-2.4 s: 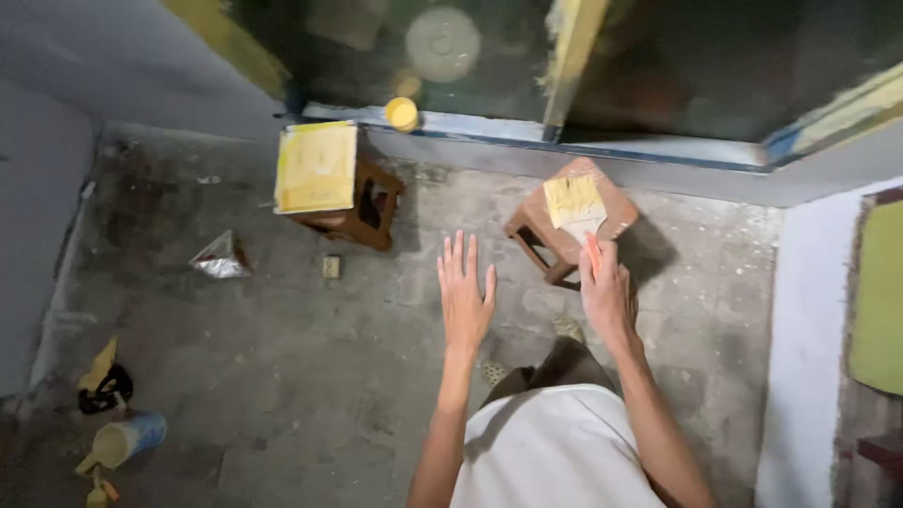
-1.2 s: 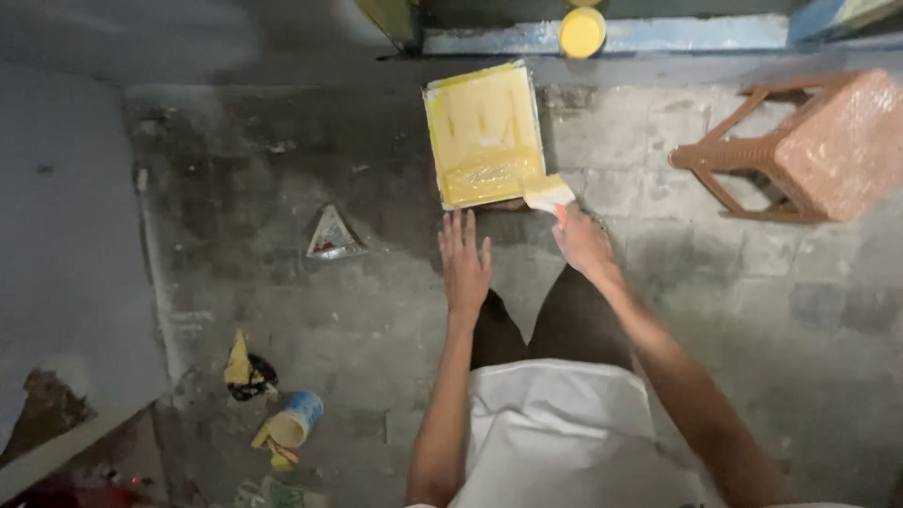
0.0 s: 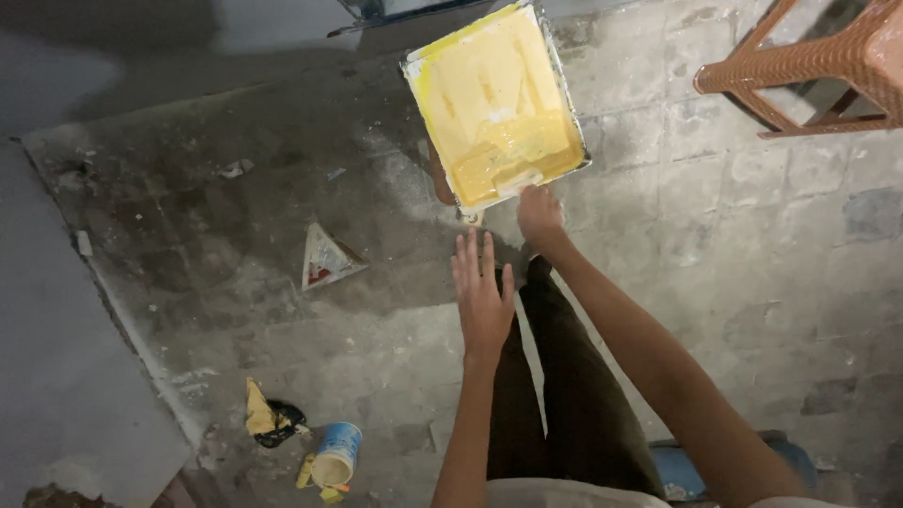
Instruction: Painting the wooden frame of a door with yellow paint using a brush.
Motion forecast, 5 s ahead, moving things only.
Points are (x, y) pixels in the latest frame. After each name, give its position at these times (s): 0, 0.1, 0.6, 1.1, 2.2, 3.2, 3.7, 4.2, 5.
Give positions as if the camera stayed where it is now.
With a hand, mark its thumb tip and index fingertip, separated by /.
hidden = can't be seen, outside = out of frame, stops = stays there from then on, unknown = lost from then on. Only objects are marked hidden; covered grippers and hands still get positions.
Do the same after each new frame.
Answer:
wide paintbrush with orange handle: (523, 181) (522, 179) (531, 173) (537, 182) (872, 487) outside outside outside outside
left hand: (508, 263)/(485, 233) (506, 263)/(485, 231) (505, 263)/(484, 230) (508, 264)/(489, 229) (867, 490)/outside outside outside outside outside
right hand: (523, 195)/(530, 194) (522, 196)/(530, 193) (531, 190)/(532, 193) (544, 213)/(545, 198) (813, 503)/(806, 498) outside outside outside outside

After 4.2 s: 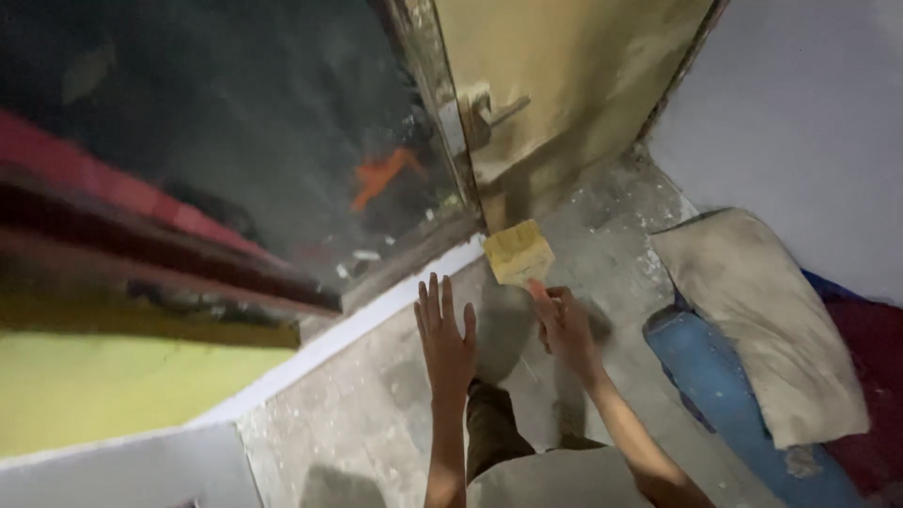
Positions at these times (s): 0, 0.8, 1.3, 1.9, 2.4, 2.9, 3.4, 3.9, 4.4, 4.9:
wide paintbrush with orange handle: (523, 264) (502, 175) (495, 156) (504, 194) (505, 232) (523, 202) (536, 164) (539, 125) (519, 156) (509, 191)
left hand: (469, 305)/(445, 276) (452, 276)/(427, 248) (450, 280)/(423, 249) (450, 276)/(427, 245) (451, 274)/(429, 245) (447, 271)/(427, 244) (455, 272)/(433, 242) (472, 277)/(450, 247) stops
right hand: (540, 298)/(539, 301) (519, 214)/(507, 208) (510, 196)/(498, 198) (518, 221)/(505, 233) (513, 260)/(510, 273) (529, 229)/(519, 242) (544, 198)/(533, 222) (553, 179)/(533, 194) (524, 197)/(514, 211) (513, 222)/(505, 236)

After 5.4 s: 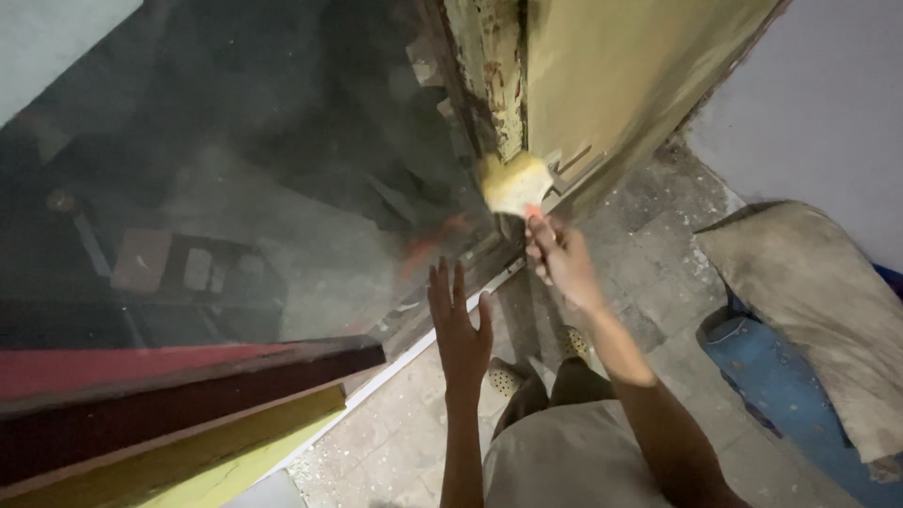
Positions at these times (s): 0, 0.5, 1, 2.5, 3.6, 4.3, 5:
wide paintbrush with orange handle: (521, 193) (504, 146) (495, 65) (501, 234) (530, 240) (539, 221) (521, 270)
left hand: (485, 293)/(458, 260) (487, 291)/(460, 259) (482, 299)/(453, 263) (480, 319)/(451, 286) (507, 365)/(480, 323) (513, 361)/(490, 317) (498, 357)/(475, 318)
right hand: (536, 223)/(526, 237) (533, 178)/(535, 216) (528, 124)/(509, 146) (514, 256)/(510, 271) (566, 283)/(556, 316) (564, 265)/(551, 289) (537, 291)/(526, 305)

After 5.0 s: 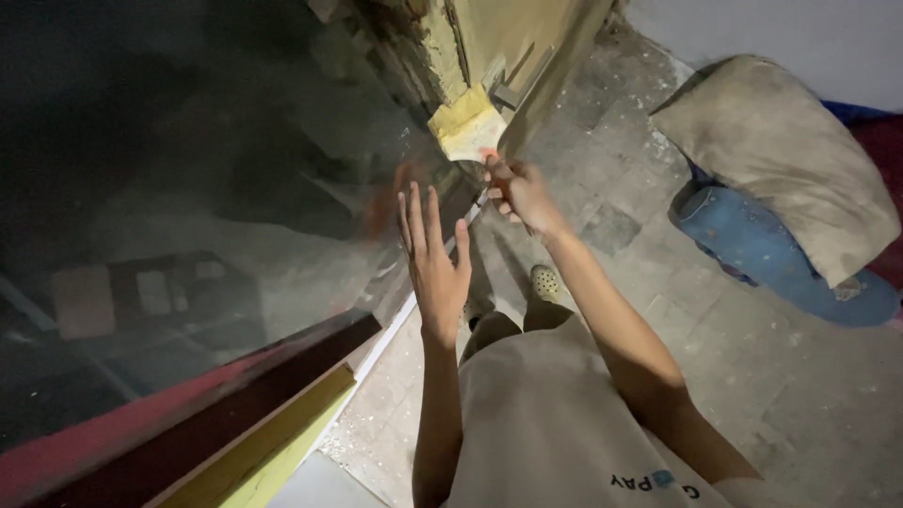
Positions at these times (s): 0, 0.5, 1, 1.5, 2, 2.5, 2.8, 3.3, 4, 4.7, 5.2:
wide paintbrush with orange handle: (474, 137) (469, 58) outside outside (467, 109) (476, 137) (457, 88) (451, 1) (462, 76) (456, 68) outside
left hand: (460, 222)/(431, 186) (460, 215)/(429, 175) (460, 208)/(426, 168) (458, 209)/(424, 168) (453, 210)/(419, 174) (450, 212)/(418, 176) (449, 210)/(414, 176) (446, 199)/(410, 165) (442, 198)/(406, 167) (444, 197)/(409, 168) (445, 185)/(409, 152)
right hand: (493, 155)/(485, 175) (503, 91)/(502, 133) (530, 10)/(509, 68) (505, 32)/(490, 81) (490, 141)/(487, 167) (493, 156)/(487, 178) (484, 119)/(480, 156) (489, 26)/(482, 79) (483, 109)/(480, 136) (489, 97)/(472, 89) outside/(479, 1)

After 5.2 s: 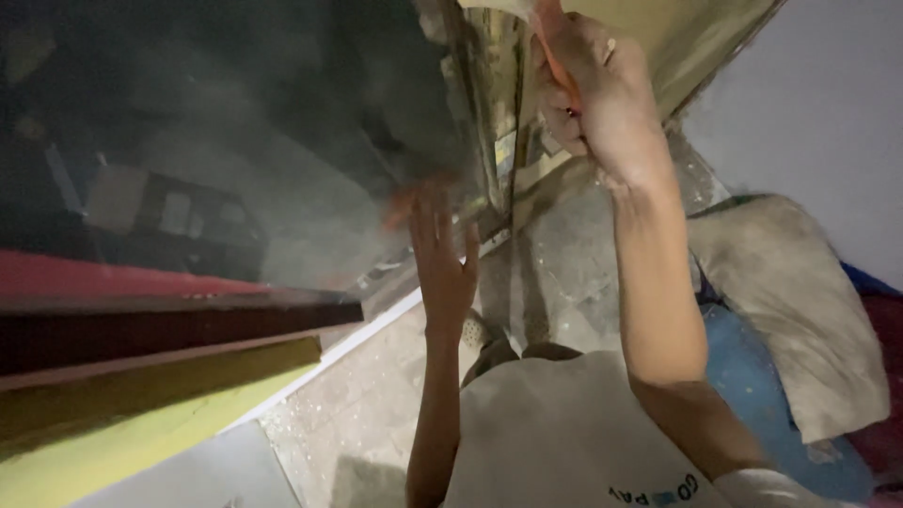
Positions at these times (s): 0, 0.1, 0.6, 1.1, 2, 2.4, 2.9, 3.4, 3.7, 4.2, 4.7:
wide paintbrush with orange handle: (529, 11) (554, 30) (497, 2) (467, 167) (485, 58) outside (479, 116) (479, 186) (480, 195) (468, 142) (465, 27)
left hand: (473, 225)/(445, 188) (473, 222)/(443, 182) (458, 209)/(423, 165) (454, 234)/(420, 202) (437, 201)/(394, 151) (434, 198)/(389, 139) (433, 219)/(387, 172) (439, 245)/(407, 208) (434, 250)/(404, 215) (432, 242)/(402, 205) (430, 244)/(392, 207)
right hand: (563, 16)/(546, 73) outside/(559, 65) (536, 60)/(528, 126) (489, 194)/(487, 218) (528, 98)/(516, 153) outside/(521, 43) (508, 155)/(503, 194) (499, 209)/(495, 230) (498, 219)/(497, 233) (494, 170)/(490, 210) (510, 104)/(491, 154)

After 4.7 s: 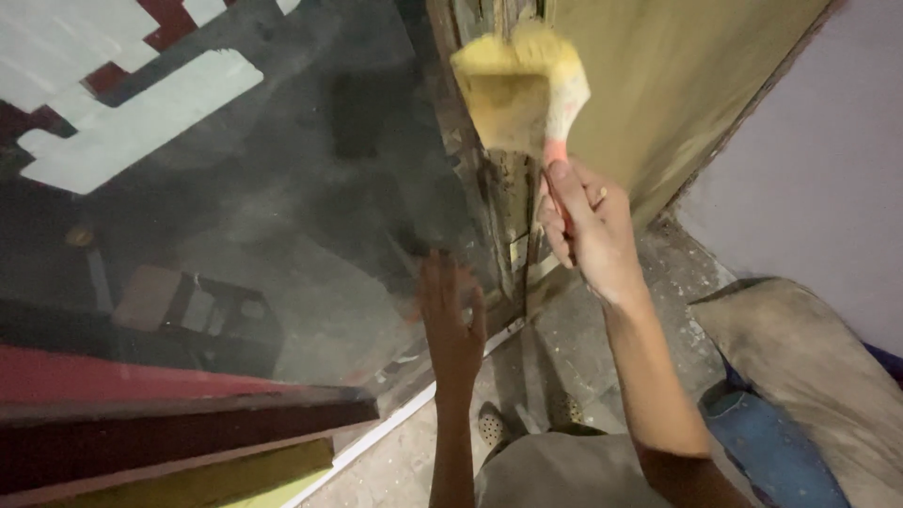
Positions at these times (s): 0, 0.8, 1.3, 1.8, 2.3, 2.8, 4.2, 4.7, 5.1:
wide paintbrush with orange handle: (535, 111) (510, 246) (519, 270) (526, 231) (535, 175) (559, 92) (523, 241) (466, 309) outside
left hand: (477, 289)/(448, 254) (487, 300)/(458, 266) (487, 304)/(460, 271) (488, 296)/(462, 263) (488, 297)/(461, 262) (487, 284)/(457, 243) (483, 289)/(463, 262) (461, 378)/(422, 364) outside
right hand: (564, 163)/(545, 201) (527, 268)/(515, 273) (533, 296)/(529, 309) (543, 246)/(539, 272) (564, 205)/(556, 241) (587, 149)/(567, 192) (543, 263)/(547, 270) (495, 329)/(499, 313) outside/(403, 502)

